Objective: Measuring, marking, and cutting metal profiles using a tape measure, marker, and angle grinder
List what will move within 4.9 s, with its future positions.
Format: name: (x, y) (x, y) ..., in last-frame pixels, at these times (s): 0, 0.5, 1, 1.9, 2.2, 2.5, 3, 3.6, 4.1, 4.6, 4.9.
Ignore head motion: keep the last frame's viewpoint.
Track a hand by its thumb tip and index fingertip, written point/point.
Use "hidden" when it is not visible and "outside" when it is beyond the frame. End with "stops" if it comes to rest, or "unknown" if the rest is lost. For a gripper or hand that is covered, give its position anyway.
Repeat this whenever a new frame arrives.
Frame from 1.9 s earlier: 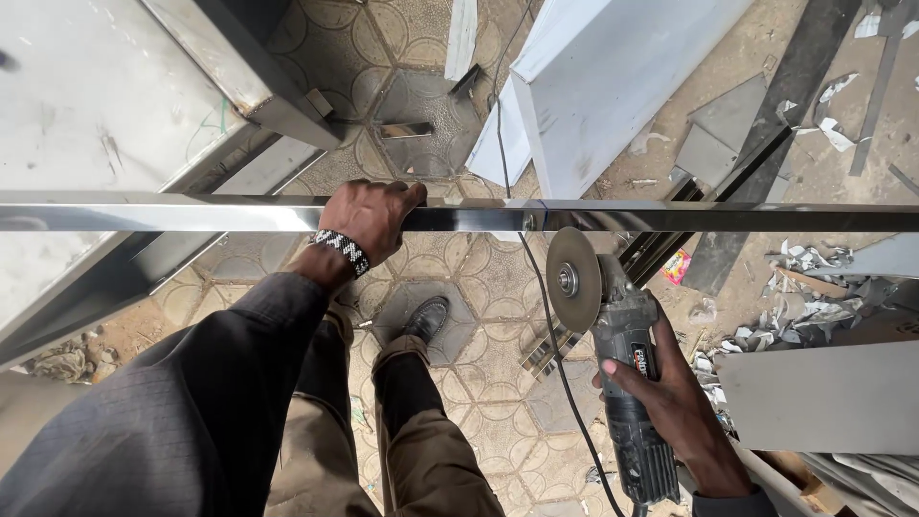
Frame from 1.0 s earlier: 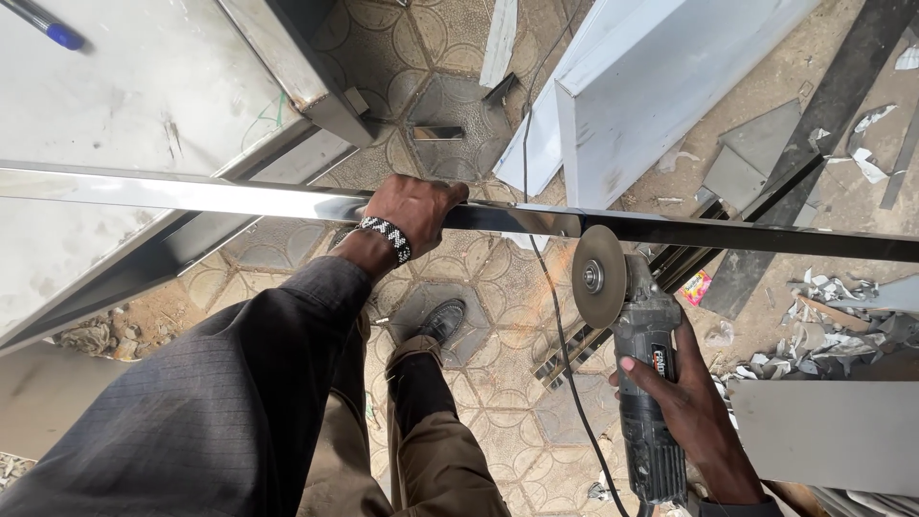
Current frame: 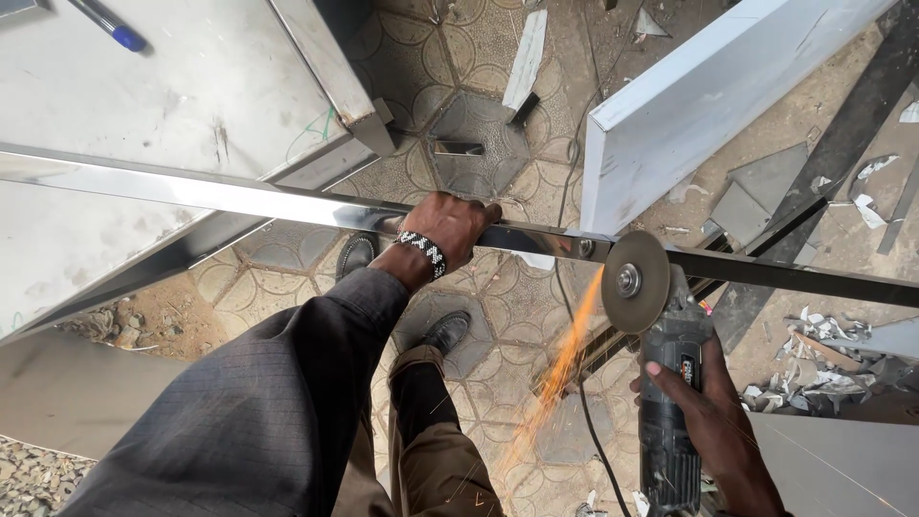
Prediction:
angle grinder: (671, 359) (671, 346) (668, 356) (695, 384) (684, 387) (669, 371) (671, 360) (673, 349) stops
long shiny steel square tube: (294, 205) (294, 206) (296, 205) (322, 214) (327, 208) (324, 203) (314, 205) (304, 204) (282, 205) (304, 207) (295, 210)
shorter steel tube offcut: (790, 277) (789, 280) (795, 281) (822, 287) (812, 272) (791, 264) (787, 268) (791, 274) (766, 271) (790, 279) (784, 282)
right hand: (652, 359)/(680, 329) (659, 343)/(688, 300) (650, 357)/(666, 326) (688, 388)/(703, 352) (669, 397)/(721, 329) (654, 379)/(693, 313) (655, 362)/(679, 303) (657, 349)/(672, 299) (652, 342)/(687, 288) (657, 347)/(713, 301) (656, 354)/(718, 317)

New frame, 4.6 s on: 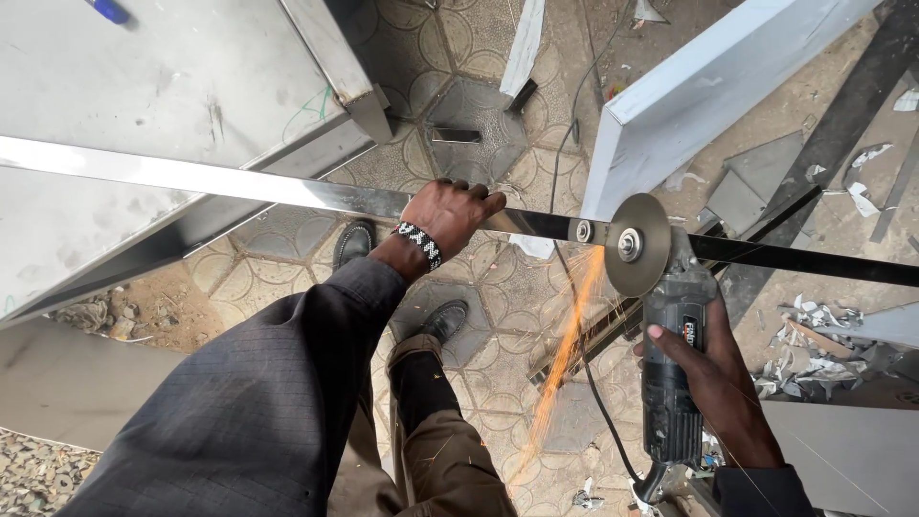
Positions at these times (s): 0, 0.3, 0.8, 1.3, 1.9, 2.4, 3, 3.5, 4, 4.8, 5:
angle grinder: (673, 330) (672, 331) (724, 357) (675, 371) (669, 360) (670, 347) (668, 352) (660, 356) (719, 353) (662, 389) (662, 389)
long shiny steel square tube: (302, 191) (292, 193) (303, 209) (320, 210) (301, 211) (287, 207) (280, 208) (276, 205) (279, 210) (309, 223) (303, 222)
shorter steel tube offcut: (790, 258) (783, 262) (810, 277) (795, 266) (785, 269) (788, 266) (783, 270) (779, 260) (793, 271) (785, 279) (780, 279)
left hand: (472, 205)/(485, 210) (471, 219)/(489, 209) (455, 228)/(476, 217) (472, 222)/(465, 220) (454, 222)/(464, 223) (448, 221)/(467, 221) (453, 223)/(466, 223) (452, 219)/(467, 218) (441, 227)/(457, 217) (445, 239)/(462, 229) (445, 237)/(460, 227)
right hand: (658, 326)/(713, 281) (657, 333)/(718, 298) (723, 365)/(733, 318) (663, 375)/(692, 311) (653, 359)/(669, 308) (657, 343)/(693, 289) (653, 351)/(681, 295) (646, 350)/(690, 288) (720, 354)/(725, 320) (651, 394)/(675, 333) (649, 391)/(666, 340)

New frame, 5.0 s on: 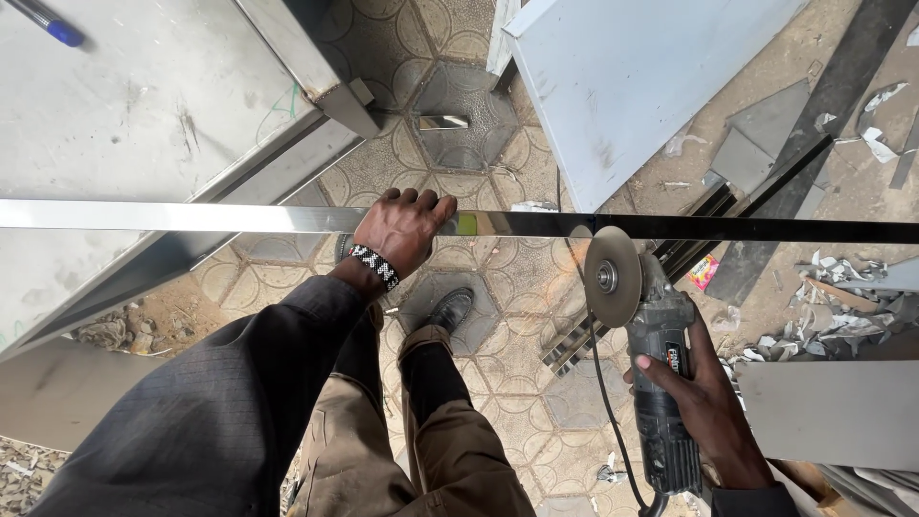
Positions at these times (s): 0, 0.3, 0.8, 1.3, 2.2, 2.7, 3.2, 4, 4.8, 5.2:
angle grinder: (656, 352) (666, 337) (662, 311) (657, 337) (667, 340) (671, 349) (676, 358) (629, 262) (647, 189) outside
long shiny steel square tube: (287, 218) (281, 220) (274, 219) (272, 218) (268, 203) (96, 123) (151, 53) (80, 62) stops
shorter steel tube offcut: (775, 230) (781, 230) (788, 233) (795, 233) (643, 222) stops
left hand: (430, 220)/(444, 209) (420, 225)/(443, 210) (420, 223)/(442, 211) (420, 226)/(445, 210) (422, 213)/(454, 196) (492, 92)/(523, 75) (340, 30)/outside (532, 387)/(582, 334) (590, 385)/(582, 291) outside
right hand: (643, 355)/(659, 302) (650, 340)/(676, 276) (648, 309)/(686, 247) (641, 335)/(663, 280) (657, 347)/(680, 306) unknown

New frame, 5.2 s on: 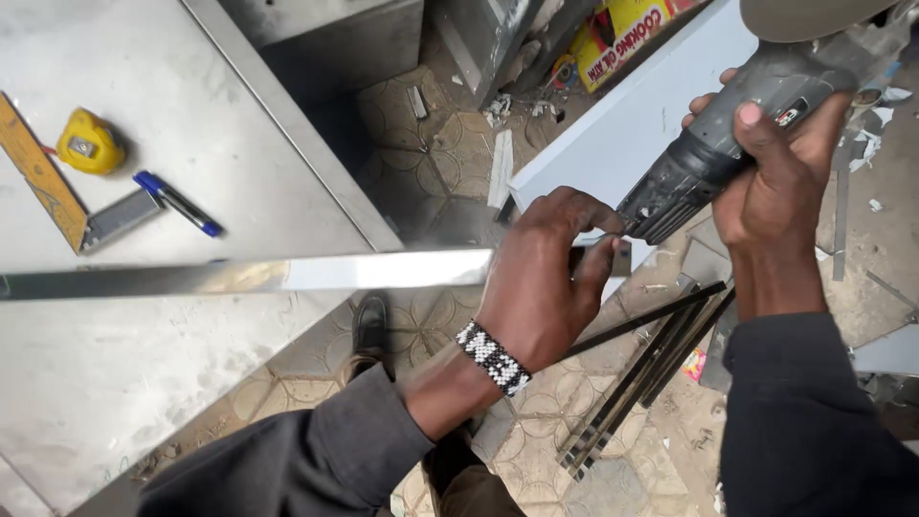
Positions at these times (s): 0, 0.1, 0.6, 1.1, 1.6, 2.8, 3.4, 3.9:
angle grinder: (761, 108) (706, 45) outside outside outside hidden hidden hidden
yellow tape measure: (90, 144) (90, 144) (90, 144) (137, 166) (191, 196) (735, 301) (831, 328) (826, 453)
rectangular metal tray with pale blue backing: (632, 136) (632, 136) (632, 136) (632, 136) (632, 136) (658, 165) (832, 233) (770, 324)
left hand: (606, 241)/(611, 223) (602, 207)/(571, 146) (267, 60)/(247, 66) (44, 46)/(28, 67) (87, 78)/(58, 90) (597, 160)/(577, 144) (823, 329)/(814, 306) (863, 430)/(854, 429)
right hand: (737, 114)/(805, 52) (702, 41)/outside (233, 16)/(243, 24) (85, 163)/(50, 152) (166, 142)/(112, 138) (784, 266)/(753, 253) (877, 282)/(862, 281) (831, 416)/(818, 415)

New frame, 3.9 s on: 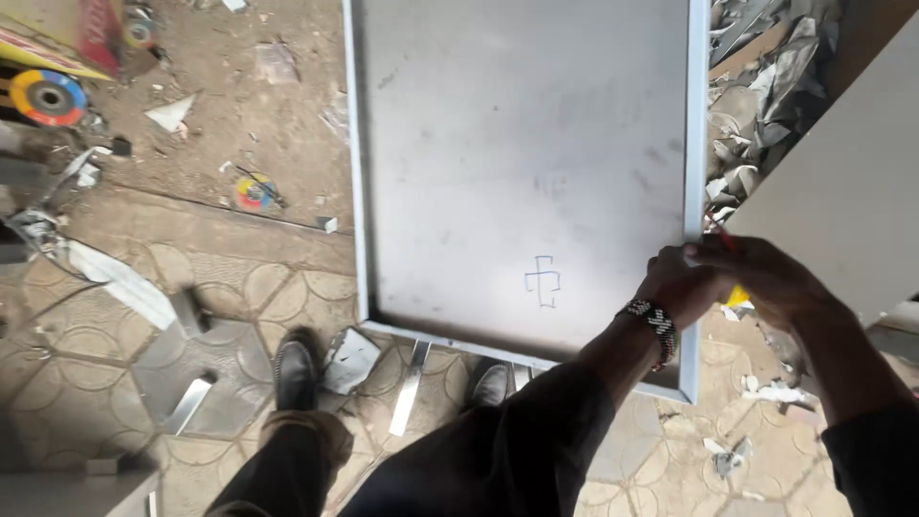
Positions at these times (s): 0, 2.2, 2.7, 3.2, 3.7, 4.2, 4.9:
yellow tape measure: (737, 292) (451, 394) (429, 410) (411, 423) (426, 422) (426, 416) (424, 414)
rectangular metal tray with pale blue backing: (528, 165) (452, 257) stops
left hand: (720, 290)/(723, 268) (467, 201)/(463, 193) (467, 275)/(463, 257) (428, 311)/(436, 295) (429, 328)/(438, 315) (437, 332)/(443, 324) (437, 331)/(442, 323)
right hand: (686, 256)/(679, 253) (432, 346)/(421, 350) unknown

